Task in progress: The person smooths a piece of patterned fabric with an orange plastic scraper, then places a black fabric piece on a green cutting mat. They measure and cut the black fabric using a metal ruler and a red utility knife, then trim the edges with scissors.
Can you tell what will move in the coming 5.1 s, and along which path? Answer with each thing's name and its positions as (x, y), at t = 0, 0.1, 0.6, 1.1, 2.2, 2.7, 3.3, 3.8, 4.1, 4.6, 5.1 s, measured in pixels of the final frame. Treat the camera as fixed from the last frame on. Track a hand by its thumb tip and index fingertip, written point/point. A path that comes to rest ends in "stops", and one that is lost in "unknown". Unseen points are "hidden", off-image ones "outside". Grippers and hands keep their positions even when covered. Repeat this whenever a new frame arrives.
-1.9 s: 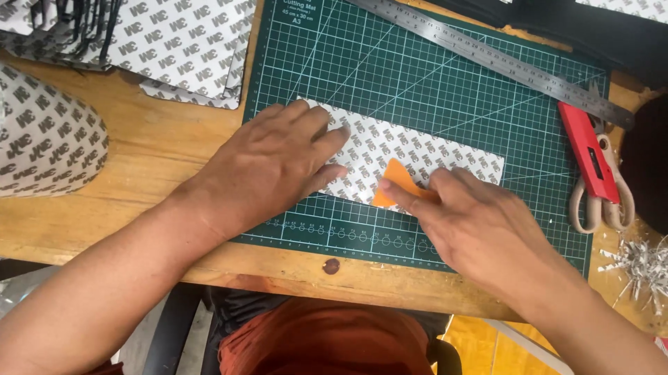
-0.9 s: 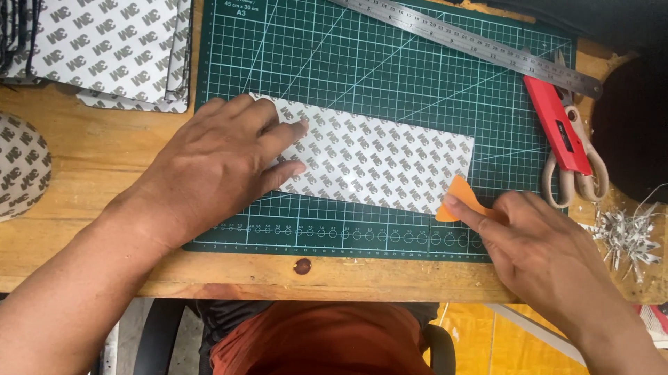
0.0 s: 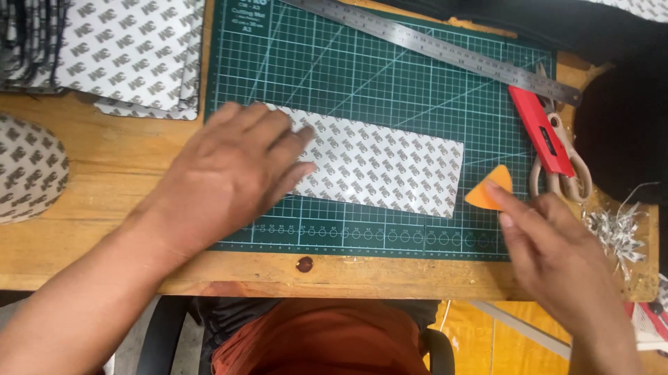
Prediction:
orange plastic scraper: (503, 199) (462, 191) (361, 121) (444, 145) (337, 141) (286, 112) (424, 144) (388, 155) (363, 166) (309, 112) (284, 84)
left hand: (311, 177)/(318, 135) (314, 175)/(306, 142) (295, 165)/(268, 141) (297, 164)/(266, 143) (332, 264)/(310, 217) (332, 257)/(325, 199) (315, 182)/(308, 157) (302, 163)/(318, 167) (359, 279)/(340, 250) (362, 296)/(338, 261) (357, 297)/(341, 261)
right hand: (508, 231)/(491, 189) (472, 223)/(445, 182) (369, 151)/(338, 117) (461, 167)/(422, 141) (351, 171)/(315, 133) (311, 148)/(257, 109) (425, 168)/(414, 128) (389, 175)/(386, 135) (375, 185)/(346, 159) (313, 130)/(301, 108) (287, 101)/(277, 80)

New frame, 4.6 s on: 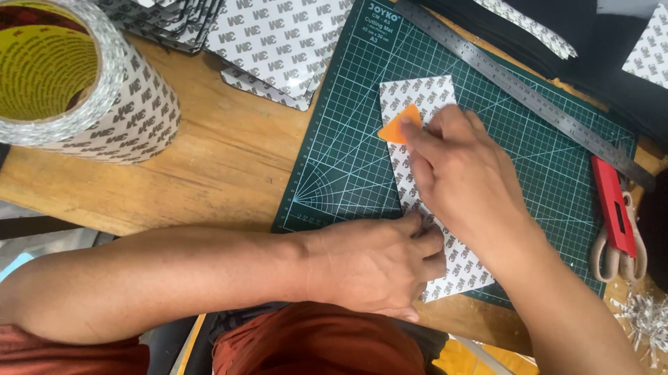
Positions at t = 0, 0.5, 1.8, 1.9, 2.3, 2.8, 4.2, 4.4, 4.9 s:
black fabric strip with white patterned backing: (433, 183) (427, 188) (427, 165) (425, 164) (427, 167) (427, 166) (424, 174) stops
orange plastic scraper: (412, 132) (394, 99) (421, 200) (422, 209) (425, 252) (428, 289) (458, 81) (464, 98) (477, 241)
left hand: (421, 322)/(397, 280) (417, 323)/(400, 281) (408, 150)/(398, 131) (408, 154)/(400, 131) (420, 184)/(401, 129) (420, 184)/(404, 129) (429, 222)/(431, 140) stops
right hand: (412, 151)/(404, 126) (393, 117)/(387, 93) (420, 228)/(408, 187) (421, 238)/(407, 196) (428, 292)/(414, 239) (428, 332)/(422, 276) (453, 96)/(450, 70) (461, 115)/(450, 90) (479, 274)/(463, 232)

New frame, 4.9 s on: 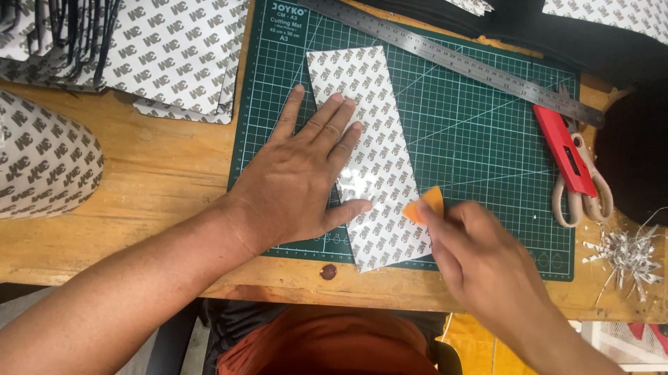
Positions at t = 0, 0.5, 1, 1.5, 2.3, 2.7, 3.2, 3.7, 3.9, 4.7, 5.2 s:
orange plastic scraper: (432, 213) (493, 218) (416, 199) (358, 159) (318, 78) (310, 59) (354, 136) (374, 220) (384, 244) (515, 188) (526, 205)
left hand: (371, 206)/(361, 124) (367, 187)/(363, 108) (395, 285)/(377, 272) (381, 302)/(369, 264) (382, 306)/(368, 266) (382, 301)/(357, 269) (336, 138)/(343, 115) (355, 154)/(348, 126) (356, 155)/(346, 129) (363, 170)/(351, 132) (375, 195)/(375, 149)
right hand: (442, 244)/(416, 207) (491, 238)/(493, 197) (427, 219)/(407, 184) (370, 187)/(350, 150) (326, 98)/(316, 72) (317, 79)/(307, 57) (360, 163)/(351, 152) (385, 246)/(359, 204) (393, 278)/(374, 224) (512, 199)/(510, 180) (366, 314)/(395, 237)

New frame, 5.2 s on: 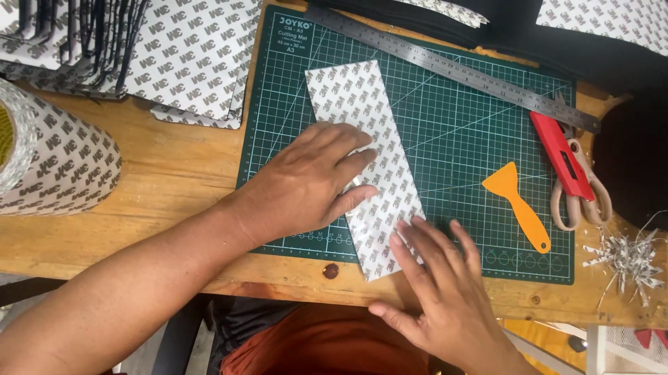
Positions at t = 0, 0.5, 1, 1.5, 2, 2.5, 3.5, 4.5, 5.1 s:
black fabric strip with white patterned backing: (369, 169) (407, 219) (461, 149) (406, 149) (384, 154) (380, 165) (381, 162) (372, 170) (380, 171)
metal ruler: (455, 70) (455, 70) (455, 70) (455, 70) (455, 70) (455, 70) (440, 72) (456, 153) (443, 224)
left hand: (376, 196)/(375, 153) (375, 207)/(378, 159) (363, 161)/(362, 155) (340, 139)/(332, 134) (327, 133)/(321, 110) (362, 161)/(359, 132) (440, 212)/(452, 178) (432, 203)/(440, 181) (439, 199)/(444, 174)
right hand: (367, 313)/(395, 236) (468, 319)/(468, 290) (570, 143)/(579, 120) (501, 143)/(521, 109) (478, 160)/(497, 121) (486, 158)/(498, 128) (519, 121)/(527, 96) (548, 250)/(551, 251) (449, 350)/(463, 291)

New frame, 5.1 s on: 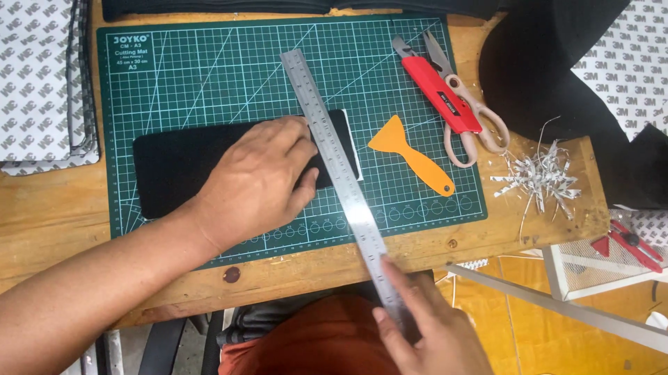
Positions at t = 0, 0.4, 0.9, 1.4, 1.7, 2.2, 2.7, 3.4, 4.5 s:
left hand: (316, 173)/(316, 146) (340, 174)/(329, 130) (345, 175)/(343, 130) (347, 174)/(348, 128) (348, 177)/(348, 123) (350, 180)/(350, 123) (351, 181)/(350, 122) (352, 185)/(349, 123) (353, 187)/(349, 122)
right hand: (376, 316)/(382, 255) (359, 306)/(373, 256) (358, 302)/(375, 253) (356, 302)/(375, 252) (356, 306)/(373, 253) (357, 305)/(371, 255) (356, 307)/(372, 255) (355, 305)/(372, 254) (430, 104)/(444, 75)

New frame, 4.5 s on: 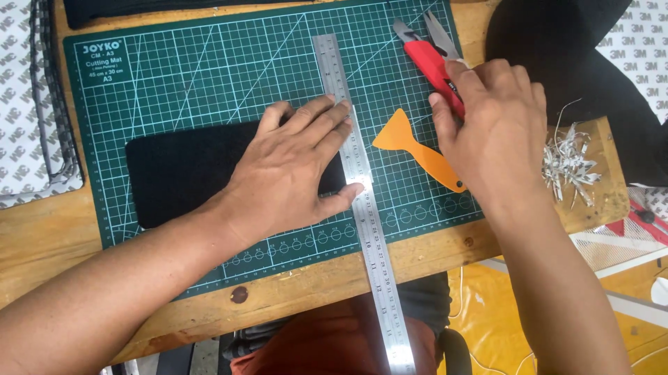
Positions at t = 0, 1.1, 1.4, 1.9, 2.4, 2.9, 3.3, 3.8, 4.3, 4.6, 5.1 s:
red utility knife: (438, 75) (398, 148) (384, 155) (376, 153) (371, 154) (369, 152) (372, 166) (381, 198) (385, 222) (390, 236) (441, 228)
right hand: (438, 95)/(452, 62) (392, 191)/(412, 136) (379, 198)/(394, 144) (373, 196)/(385, 142) (364, 200)/(378, 142) (364, 202)/(374, 147) (368, 213)/(376, 158) (377, 250)/(387, 195) (380, 276)/(391, 221) (384, 294)/(397, 239) (429, 269)/(481, 210)

